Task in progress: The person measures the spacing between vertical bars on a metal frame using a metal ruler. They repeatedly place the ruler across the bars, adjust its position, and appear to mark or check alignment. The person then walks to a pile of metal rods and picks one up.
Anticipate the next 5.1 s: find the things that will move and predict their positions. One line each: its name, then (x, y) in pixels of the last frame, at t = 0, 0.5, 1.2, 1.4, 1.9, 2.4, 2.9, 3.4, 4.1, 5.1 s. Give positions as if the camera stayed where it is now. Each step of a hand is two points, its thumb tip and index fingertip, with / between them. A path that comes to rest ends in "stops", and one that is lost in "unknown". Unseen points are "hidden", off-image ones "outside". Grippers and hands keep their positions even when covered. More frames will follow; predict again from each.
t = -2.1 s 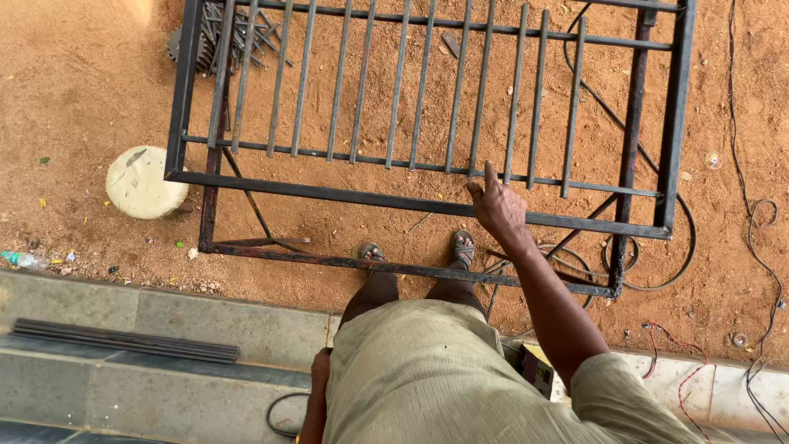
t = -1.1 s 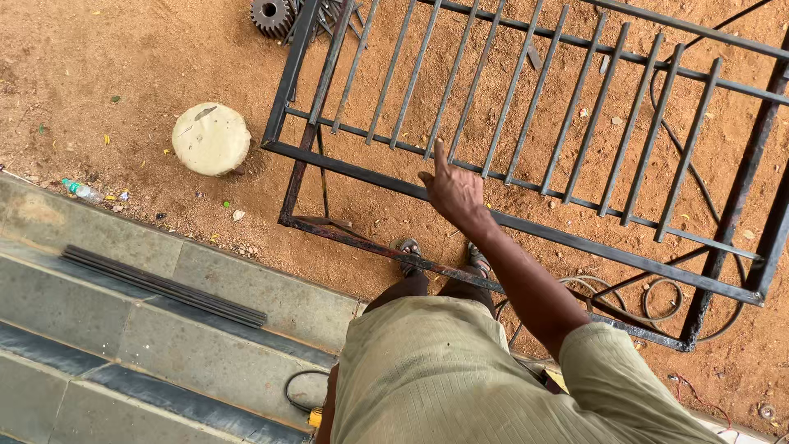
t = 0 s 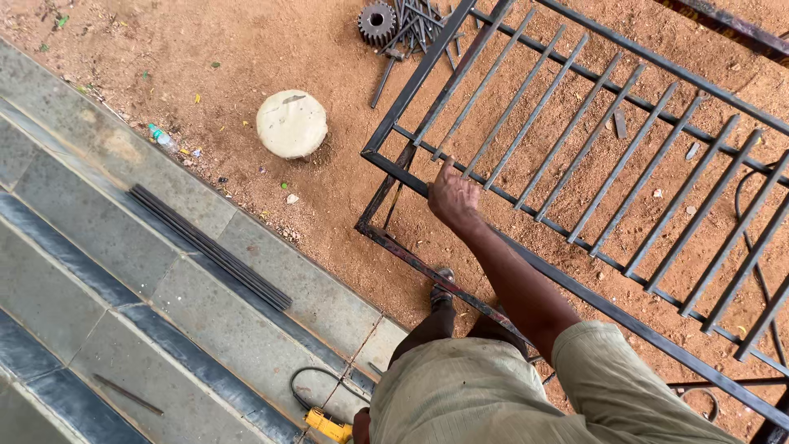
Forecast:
small silver and blue tape measure: hidden hidden hidden hidden hidden (500, 297) (508, 315) (508, 326) (478, 314) (492, 286)
left hand: (384, 404)/(379, 402) (383, 358)/(377, 369) (389, 302)/(380, 310) (401, 299)/(395, 307) (435, 312)/(428, 309) (518, 304)/(503, 293) (522, 299)/(515, 298) (520, 310)/(517, 312) (501, 295)/(494, 300) (486, 264)/(477, 260)
right hand: (426, 184)/(450, 155) (424, 185)/(438, 138) (519, 307)/(529, 288) (500, 313)/(507, 294) (502, 316)/(504, 299) (503, 320)/(505, 291) (516, 310)/(512, 280) (523, 309)/(515, 290) (497, 304)/(497, 281) (480, 267)/(481, 260)

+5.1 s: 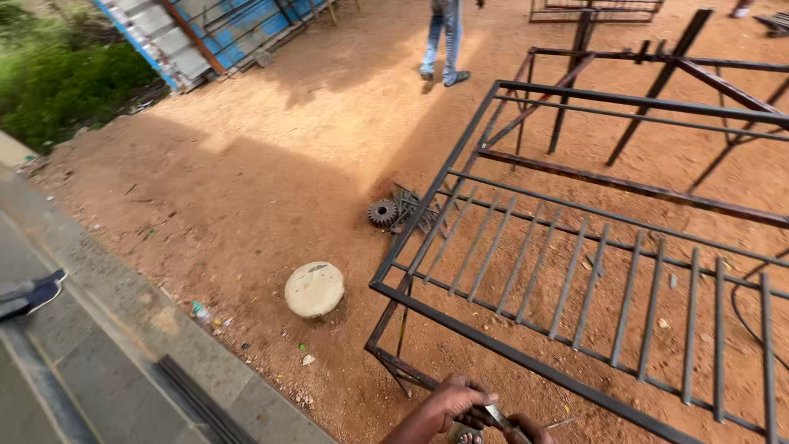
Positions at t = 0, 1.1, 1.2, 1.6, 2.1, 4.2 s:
small silver and blue tape measure: (508, 428) (539, 424) (552, 437) outside (576, 435) outside
left hand: (494, 395)/(485, 395) (474, 359)/(470, 368) (465, 339)/(458, 348) (470, 325)/(466, 336) (523, 438)/(522, 437) outside
right hand: (493, 412)/(493, 408) (529, 421)/(526, 419) (541, 434)/(537, 433) outside (570, 423)/(564, 431) (538, 432)/(533, 439)

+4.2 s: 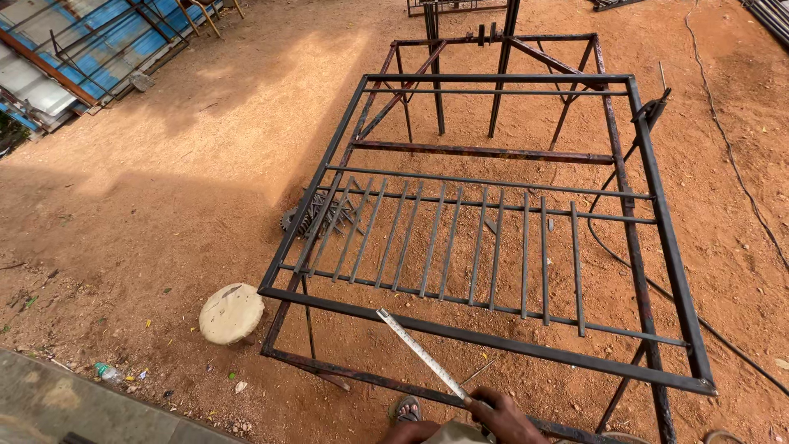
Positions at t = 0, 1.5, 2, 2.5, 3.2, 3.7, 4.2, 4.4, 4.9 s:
small silver and blue tape measure: (478, 409) (464, 423) (477, 434) outside (663, 408) (679, 412) (706, 420) stops
left hand: outside (377, 443)/outside (370, 436)/(354, 441) (356, 443)/outside outside outside outside outside (338, 408)/(331, 412)
right hand: (468, 401)/(468, 408) (464, 399)/(473, 395) (482, 409)/(481, 409) (575, 438)/(582, 434) (631, 406)/(690, 398) (646, 408)/(701, 394) (580, 374)/(626, 349) (531, 370)/(567, 338) (514, 362)/(560, 341)

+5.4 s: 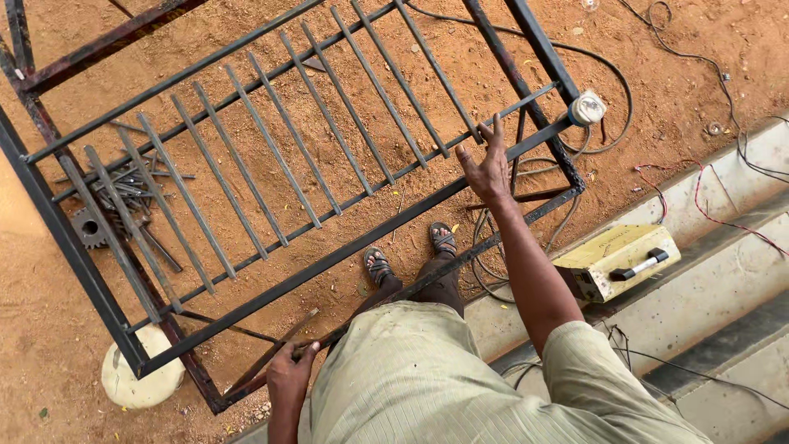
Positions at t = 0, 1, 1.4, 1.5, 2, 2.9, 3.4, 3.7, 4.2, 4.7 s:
right hand: (457, 152)/(501, 115) (503, 139)/(523, 96) (507, 138)/(530, 100) (510, 137)/(534, 100) (512, 136)/(534, 99) (514, 135)/(532, 105) (514, 135)/(529, 102) (511, 138)/(527, 100) (506, 145)/(519, 102) (506, 143)/(516, 102)

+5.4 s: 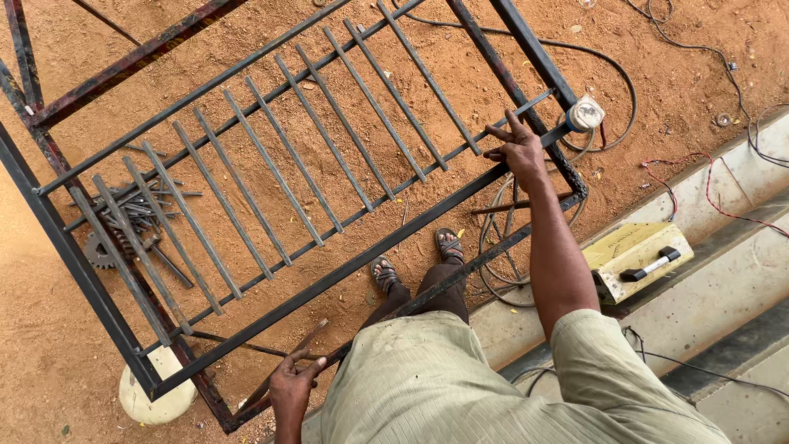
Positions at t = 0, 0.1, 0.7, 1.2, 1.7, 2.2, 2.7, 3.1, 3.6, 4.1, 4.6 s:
right hand: (504, 149)/(511, 110) (504, 150)/(515, 110) (503, 149)/(531, 106) (509, 147)/(536, 110) (510, 146)/(537, 108) (509, 146)/(535, 109) (507, 145)/(534, 111) (507, 146)/(533, 110) (508, 150)/(533, 117) (499, 156)/(526, 120) (489, 151)/(514, 115)

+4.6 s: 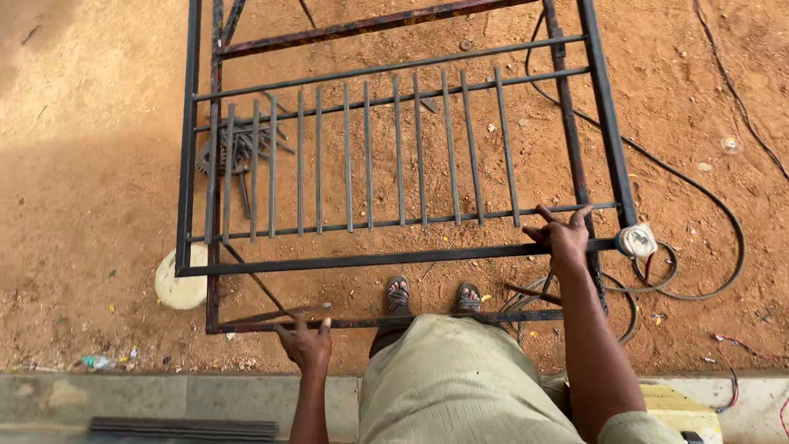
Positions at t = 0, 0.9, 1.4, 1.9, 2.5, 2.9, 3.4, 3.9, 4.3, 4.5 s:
left hand: (327, 322)/(298, 315) (325, 319)/(305, 306) (344, 319)/(300, 308) (328, 297)/(269, 284) (321, 266)/(266, 240) (367, 275)/(325, 230) (409, 280)/(379, 225) (452, 280)/(429, 219) (490, 278)/(469, 217) (486, 278)/(470, 220)
right hand: (548, 229)/(593, 209) (549, 222)/(588, 197) (542, 217)/(580, 200) (546, 218)/(584, 198) (562, 221)/(596, 199) (569, 227)/(604, 199) (563, 230)/(599, 211) (550, 233)/(584, 212) (544, 234)/(575, 211) (541, 234)/(571, 211)

